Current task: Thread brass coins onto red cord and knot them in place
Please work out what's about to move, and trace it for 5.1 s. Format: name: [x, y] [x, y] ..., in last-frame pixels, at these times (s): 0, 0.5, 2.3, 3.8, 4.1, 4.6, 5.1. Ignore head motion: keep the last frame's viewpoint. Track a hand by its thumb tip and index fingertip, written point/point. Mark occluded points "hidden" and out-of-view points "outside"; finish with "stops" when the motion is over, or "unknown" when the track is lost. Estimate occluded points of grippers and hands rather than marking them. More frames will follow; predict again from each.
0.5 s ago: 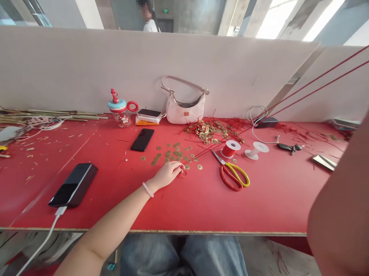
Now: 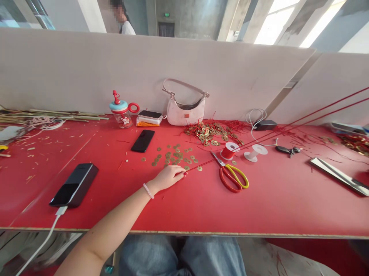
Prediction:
red cord: [271, 135] [256, 145] [209, 179] [152, 152] stops
left hand: [186, 173]/[187, 177] [182, 172]/[187, 169] [115, 137]/[114, 138] [179, 162]/[180, 165] stops

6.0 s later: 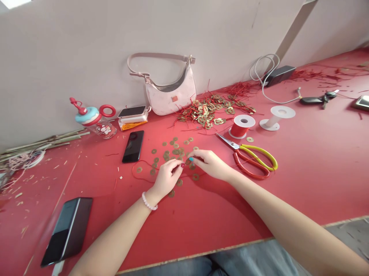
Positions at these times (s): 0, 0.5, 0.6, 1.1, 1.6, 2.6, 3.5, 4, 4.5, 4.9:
brass coin: [186, 159] [185, 161] [185, 162] [184, 162] [183, 163] [183, 165] [183, 168] [183, 164] stops
right hand: [192, 159]/[187, 161] [191, 162]/[186, 164] [191, 163]/[185, 165] [194, 164]/[190, 159] [194, 167]/[192, 165] [189, 166]/[191, 167] [187, 169]/[189, 171] [189, 164]/[186, 167] [189, 161]/[186, 163] [187, 163]/[186, 165]

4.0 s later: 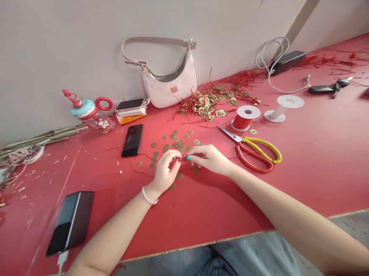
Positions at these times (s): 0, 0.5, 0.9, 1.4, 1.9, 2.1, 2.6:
right hand: [189, 158]/[186, 161] [189, 154]/[187, 157] [188, 157]/[186, 159] [186, 160]/[186, 163] [186, 163]/[186, 165] [186, 163]/[186, 167] [187, 165]/[187, 168]

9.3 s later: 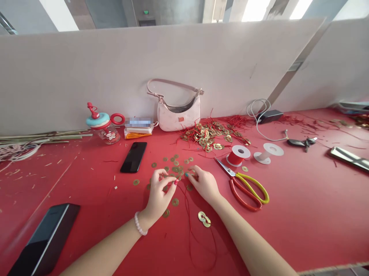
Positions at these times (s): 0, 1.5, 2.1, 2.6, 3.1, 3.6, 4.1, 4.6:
red cord: [189, 215] [189, 229] [188, 223] stops
left hand: [174, 182]/[177, 180] [184, 205]/[189, 205] [176, 195]/[180, 197] [174, 183]/[178, 183] [175, 184]/[179, 185] [175, 185]/[177, 189] [174, 184]/[175, 190] [173, 181]/[175, 182]
right hand: [189, 174]/[189, 170] [182, 177]/[179, 173] [183, 175]/[182, 179] [184, 171]/[183, 179] [183, 171]/[184, 179] [180, 174]/[181, 182] [179, 177]/[180, 181] [179, 179]/[179, 181]

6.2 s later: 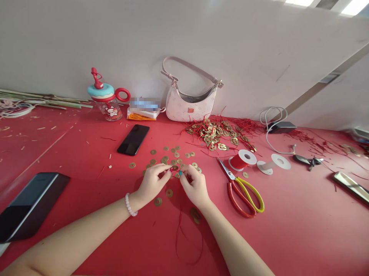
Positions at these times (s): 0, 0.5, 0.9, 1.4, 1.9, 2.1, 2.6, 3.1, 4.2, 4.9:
right hand: [183, 175]/[181, 177] [182, 176]/[181, 177] [181, 176]/[182, 175] [182, 177]/[182, 176] [179, 173]/[180, 168] [178, 172]/[179, 172] [178, 174]/[181, 174] [180, 172]/[180, 174] [177, 175]/[179, 173] [177, 174]/[175, 176]

